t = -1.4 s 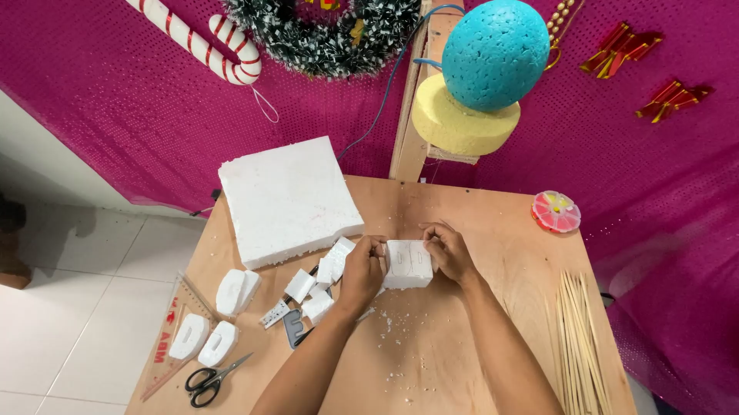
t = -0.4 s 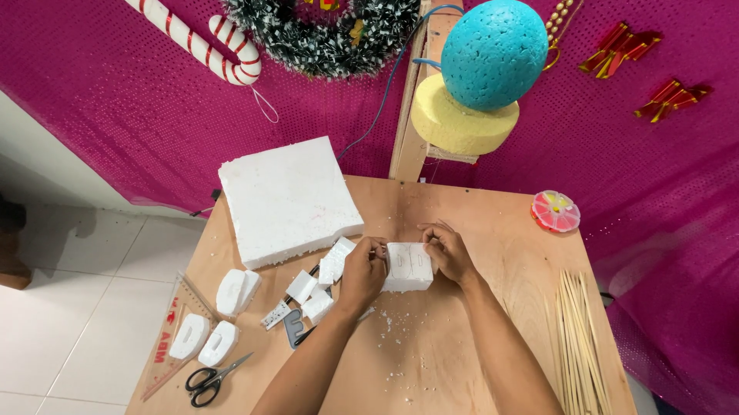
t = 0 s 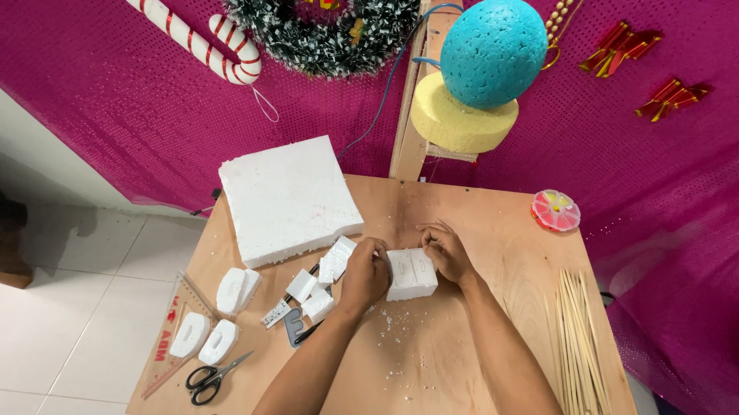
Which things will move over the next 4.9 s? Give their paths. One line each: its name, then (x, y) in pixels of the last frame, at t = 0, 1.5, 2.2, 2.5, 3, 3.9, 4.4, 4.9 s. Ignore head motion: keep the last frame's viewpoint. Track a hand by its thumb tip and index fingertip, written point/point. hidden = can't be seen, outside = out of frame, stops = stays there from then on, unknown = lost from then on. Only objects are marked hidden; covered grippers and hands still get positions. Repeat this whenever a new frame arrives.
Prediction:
small white foam block with rounded ends: (423, 272) (421, 277) (428, 272) (429, 270) (430, 267) (423, 242) stops
stepped white foam block with oval marking: (400, 276) (394, 277) (327, 219) (315, 220) (307, 221) stops
left hand: (377, 260)/(381, 260) (390, 306)/(388, 254) (343, 241)/(300, 203) (328, 239)/(288, 206) (317, 243)/(279, 210) (380, 265)/(381, 230) (383, 267)/(392, 224) (387, 269)/(393, 229)
right hand: (422, 248)/(427, 252) (421, 303)/(425, 250) (425, 296)/(441, 244) (413, 291)/(447, 245) (418, 287)/(445, 245) (422, 263)/(436, 235) stops

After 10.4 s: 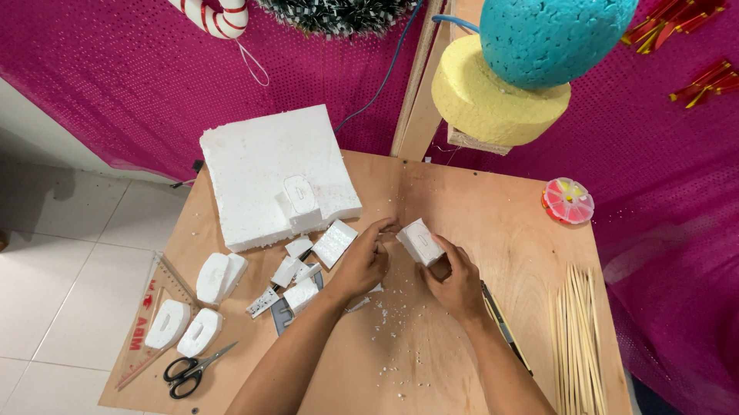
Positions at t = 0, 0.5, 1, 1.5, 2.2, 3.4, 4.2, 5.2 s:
left hand: (382, 258)/(393, 223) (381, 257)/(395, 224) (380, 255)/(393, 227) (382, 255)/(397, 232) (381, 252)/(399, 229) (379, 250)/(395, 229) (378, 250)/(392, 230) (375, 245)/(389, 226)

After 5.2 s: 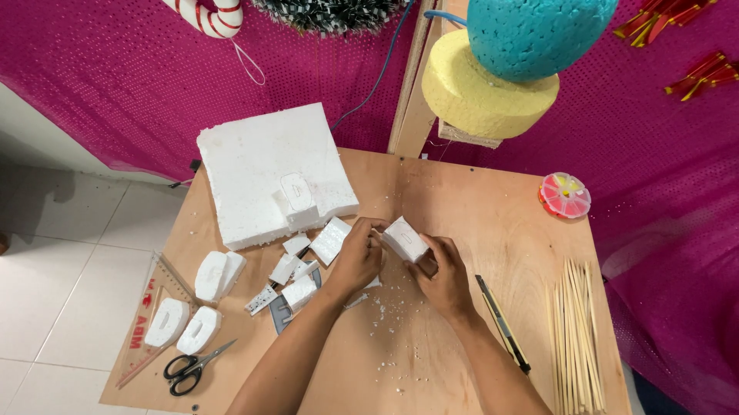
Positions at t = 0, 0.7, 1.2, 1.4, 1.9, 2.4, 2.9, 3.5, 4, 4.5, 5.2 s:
small white foam block with rounded ends: (404, 240) (403, 238) (401, 238) (400, 237) (397, 236) (398, 249) (406, 265) (406, 260) (422, 259) (409, 262) (396, 277)
thin white foam offcut: hidden hidden hidden hidden hidden hidden hidden (375, 231) (329, 267) stops
left hand: (373, 243)/(386, 223) (372, 243)/(384, 225) (370, 243)/(381, 224) (371, 246)/(381, 227) (369, 244)/(377, 226) (360, 251)/(373, 244) (383, 283)/(375, 269) (365, 261)/(356, 254) (323, 294)/(341, 244) (384, 296)/(381, 244) (377, 285)/(378, 263)
right hand: (407, 265)/(422, 235) (404, 263)/(420, 232) (402, 263)/(426, 244) (402, 263)/(426, 244) (402, 263)/(423, 241) (411, 265)/(425, 251) (422, 272)/(429, 273) (419, 274)/(429, 264) (421, 278)/(446, 266) (406, 284)/(425, 272) (406, 291)/(419, 282)

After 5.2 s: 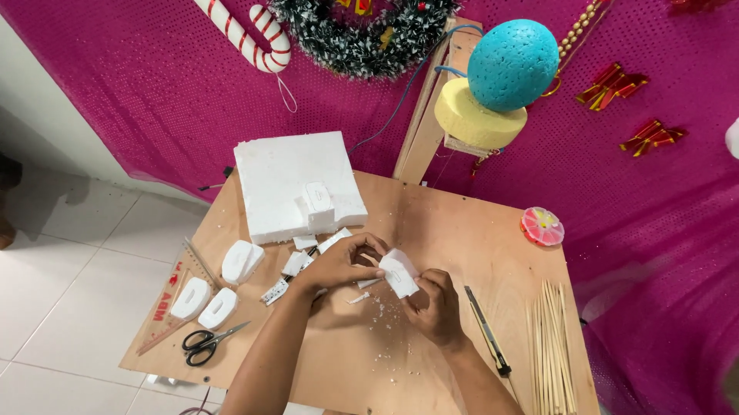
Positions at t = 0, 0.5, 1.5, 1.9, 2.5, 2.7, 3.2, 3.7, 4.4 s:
small white foam block with rounded ends: (400, 273) (417, 289) (424, 269) (423, 251) (416, 235) stops
left hand: (384, 274)/(385, 257) (386, 298)/(385, 278) (398, 321)/(407, 298) (412, 372)/(434, 374) (430, 366)/(448, 378) (428, 367)/(449, 376) stops
right hand: (405, 291)/(419, 279) (430, 295)/(423, 270) (416, 289)/(432, 255) (421, 265)/(430, 244) (415, 255)/(426, 230) stops

